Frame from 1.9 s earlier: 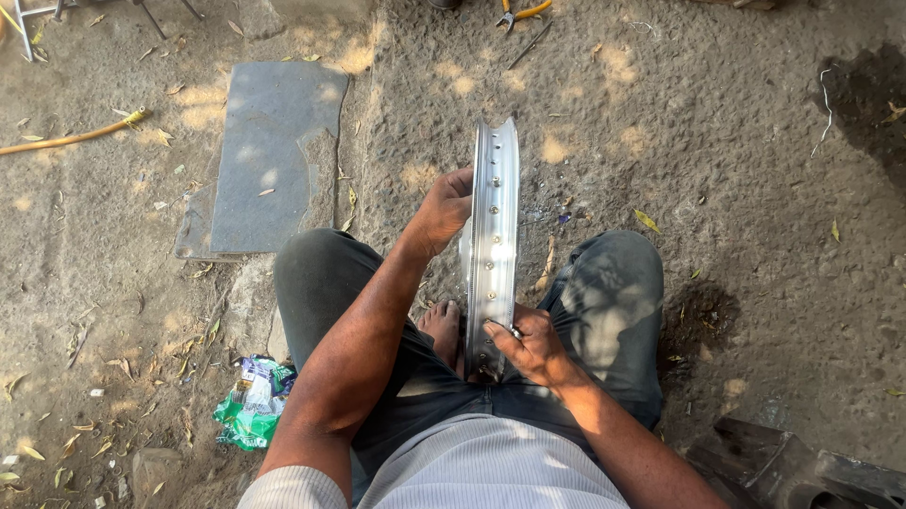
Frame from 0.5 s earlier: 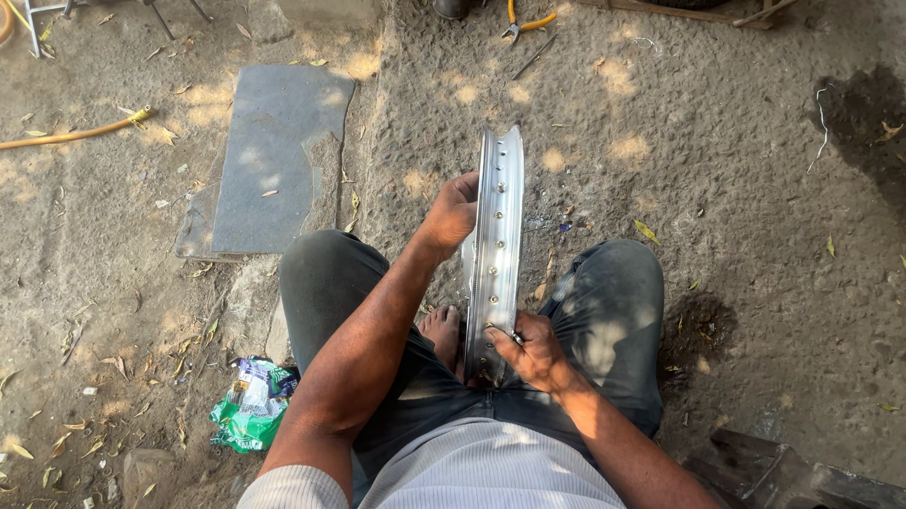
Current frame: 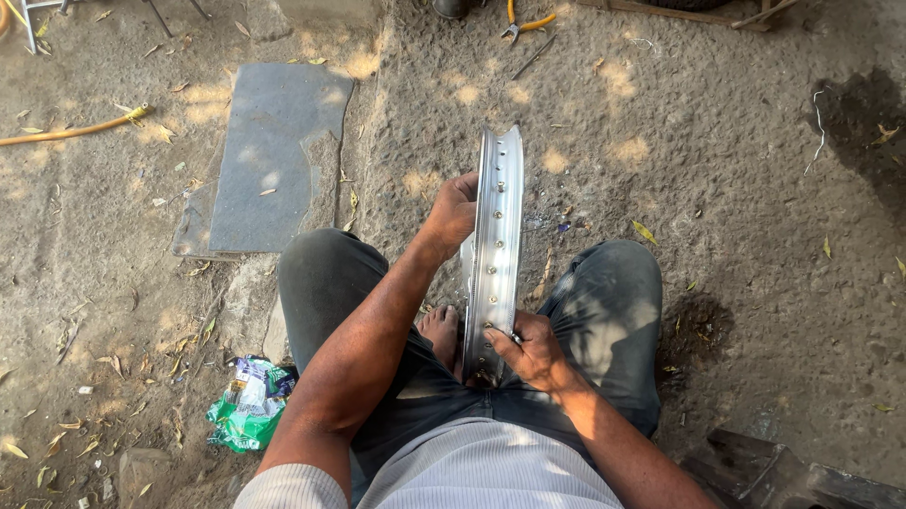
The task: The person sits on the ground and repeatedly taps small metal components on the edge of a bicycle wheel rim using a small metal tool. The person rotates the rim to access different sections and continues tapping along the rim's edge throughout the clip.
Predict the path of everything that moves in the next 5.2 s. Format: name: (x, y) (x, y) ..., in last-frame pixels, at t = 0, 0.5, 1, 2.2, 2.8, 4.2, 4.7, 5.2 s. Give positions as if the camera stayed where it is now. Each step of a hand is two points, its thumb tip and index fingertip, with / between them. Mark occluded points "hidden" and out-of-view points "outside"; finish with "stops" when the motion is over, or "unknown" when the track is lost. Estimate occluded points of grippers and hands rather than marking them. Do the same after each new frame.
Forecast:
small metal tool: (515, 338) (529, 321) (517, 192) (522, 162) (702, 258) (518, 341) stops
left hand: (503, 200)/(505, 188) (504, 199)/(508, 193) (503, 197)/(508, 191) (510, 199)/(515, 191) (501, 228)/(514, 221) (505, 206)/(511, 202) (501, 208)/(505, 193) (500, 194)/(501, 192)
right hand: (490, 334)/(484, 333) (534, 372)/(494, 328) (499, 200)/(511, 184) (507, 175)/(511, 169) (676, 252)/(687, 259) (487, 333)/(493, 337) (497, 332)/(490, 333) (487, 335)/(484, 335)

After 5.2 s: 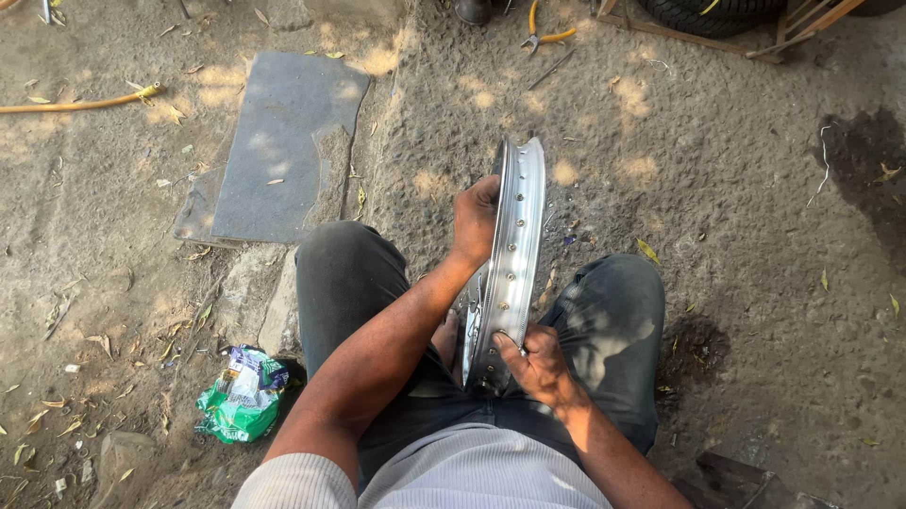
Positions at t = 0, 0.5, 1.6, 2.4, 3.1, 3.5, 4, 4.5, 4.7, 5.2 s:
small metal tool: (522, 352) (521, 352) (520, 348) (521, 349) (525, 348) (525, 348) (522, 353) (561, 213) (539, 195) (532, 193)
right hand: (496, 338)/(492, 338) (496, 340)/(491, 335) (492, 339)/(492, 338) (493, 338)/(494, 341) (498, 336)/(500, 343) (499, 336)/(497, 338) (494, 339)/(491, 340) (532, 206)/(544, 206) (516, 189)/(529, 176) (523, 200)/(528, 184)

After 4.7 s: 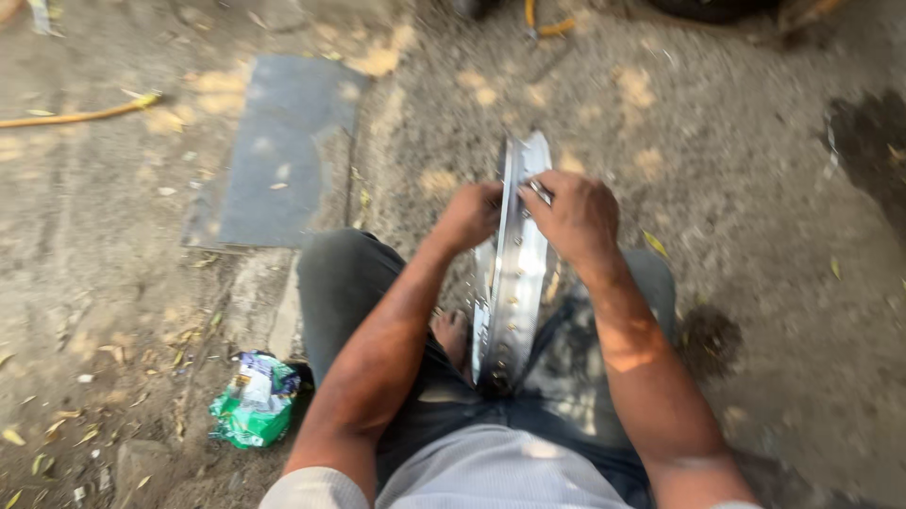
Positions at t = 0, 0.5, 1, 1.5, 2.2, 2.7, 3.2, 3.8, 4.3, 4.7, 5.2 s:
right hand: (516, 185)/(529, 172) (523, 196)/(528, 180) (525, 200)/(527, 185) (520, 195)/(524, 182) (520, 198)/(532, 188) stops

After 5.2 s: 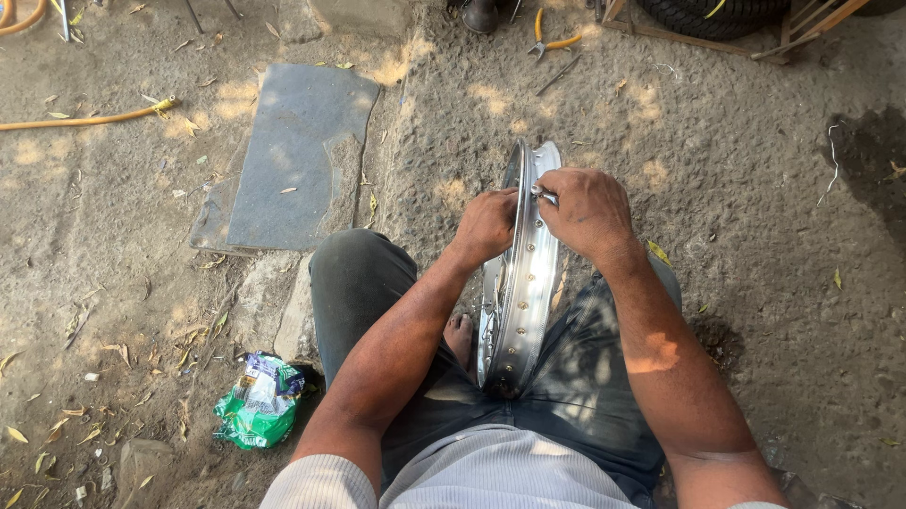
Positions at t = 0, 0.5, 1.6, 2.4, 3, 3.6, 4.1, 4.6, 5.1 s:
silver spoked wheel rim: (520, 267) (518, 268) (519, 267) (520, 266) (537, 242) (522, 242) (529, 237) (538, 257) (537, 249)
small metal tool: (546, 195) (547, 195) (546, 191) (553, 189) (582, 189) (572, 198) (685, 300) (651, 340) (651, 352)
left hand: (538, 213)/(525, 212) (535, 208)/(530, 204) (535, 213)/(528, 205) (528, 213)/(527, 201) (508, 165)/(505, 165) (535, 203)/(520, 232) (540, 240)/(533, 241) (545, 235)/(546, 241) (531, 218)/(536, 233)
right hand: (536, 205)/(546, 190) (536, 204)/(549, 192) (541, 197)/(550, 191) (543, 194)/(556, 187) (574, 191)/(585, 190) (572, 196)/(581, 198) (684, 303)/(688, 307) (641, 335)/(641, 337) (635, 353)/(631, 356)

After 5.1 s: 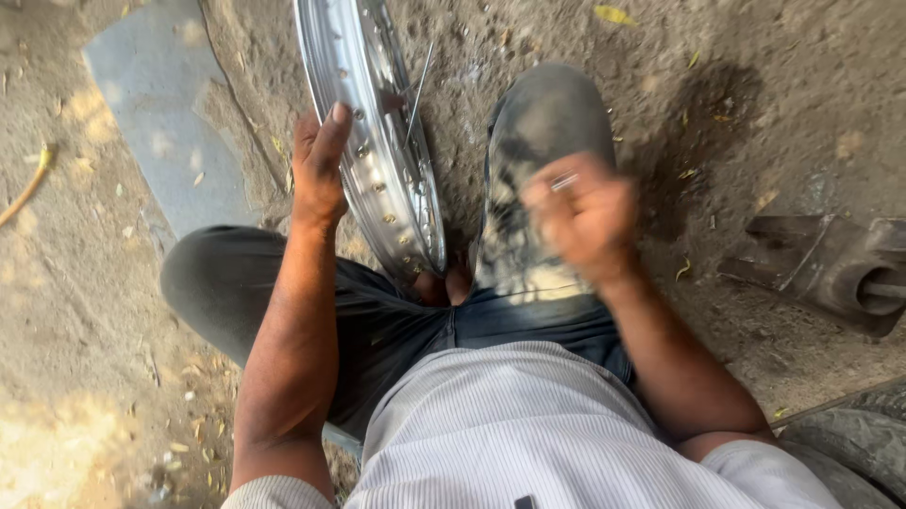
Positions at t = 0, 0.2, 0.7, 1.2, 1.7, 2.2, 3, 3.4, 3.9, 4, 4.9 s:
silver spoked wheel rim: (377, 141) (361, 146) (363, 148) (376, 187) (369, 178) (367, 177) (384, 171) (359, 166) (378, 165) (384, 163) (400, 159)
small metal tool: (562, 182) (520, 200) (435, 236) (449, 254) (448, 254) (448, 252) (454, 264) (446, 260) (436, 266) (443, 268) (458, 285)
left hand: (338, 114)/(367, 121) (295, 117)/(333, 96) (302, 92)/(341, 108) (354, 128)/(347, 110) (343, 121)/(331, 100) (343, 118)/(345, 114) (374, 143)/(368, 119) (360, 132)/(349, 126) (338, 115)/(349, 136) (328, 114)/(353, 135) (333, 106)/(368, 117)
right hand: (544, 194)/(543, 199) (413, 286)/(431, 244) (427, 254)/(426, 248) (431, 261)/(428, 255) (428, 261)/(432, 261) (426, 259)/(435, 259) (425, 268)/(422, 260) (418, 265)/(407, 253) (416, 271)/(402, 258) (421, 270)/(407, 264) (438, 287)/(450, 284)

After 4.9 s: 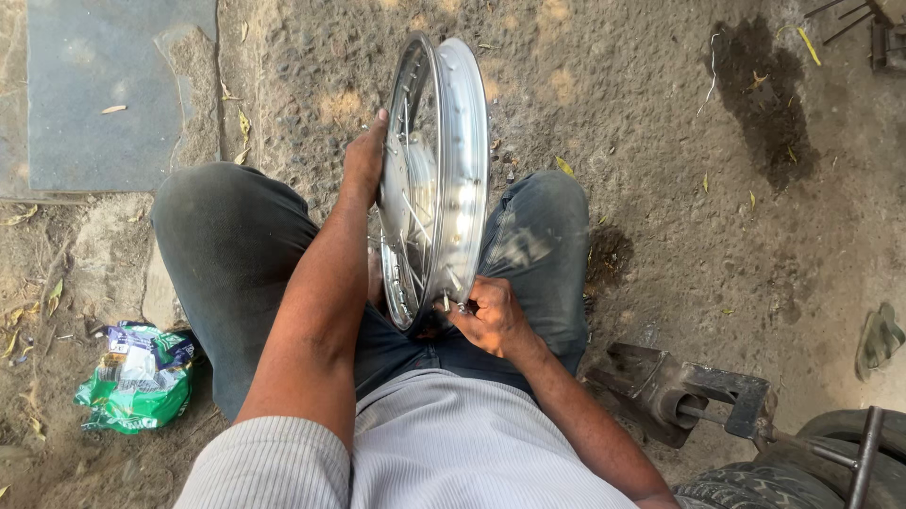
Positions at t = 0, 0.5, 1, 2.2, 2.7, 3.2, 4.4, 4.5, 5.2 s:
silver spoked wheel rim: (433, 184) (435, 180) (435, 192) (437, 199) (444, 193) (440, 195) (442, 199) (440, 204) (445, 195)
small metal tool: (463, 307) (494, 191) (480, 198) (485, 200) (492, 215) (490, 205) (493, 224) stops
left hand: (381, 114)/(388, 138) (389, 118)/(392, 133) (390, 120)/(395, 145) (394, 121)/(400, 149) (402, 127)/(401, 153) (396, 120)/(399, 147) stops
right hand: (442, 304)/(455, 304) (463, 177)/(507, 212) (470, 184)/(491, 205) (471, 184)/(497, 213) (484, 216)/(493, 206) (478, 192)/(501, 215) (486, 211)/(499, 224) (493, 217)/(498, 216) (490, 211)/(502, 211)

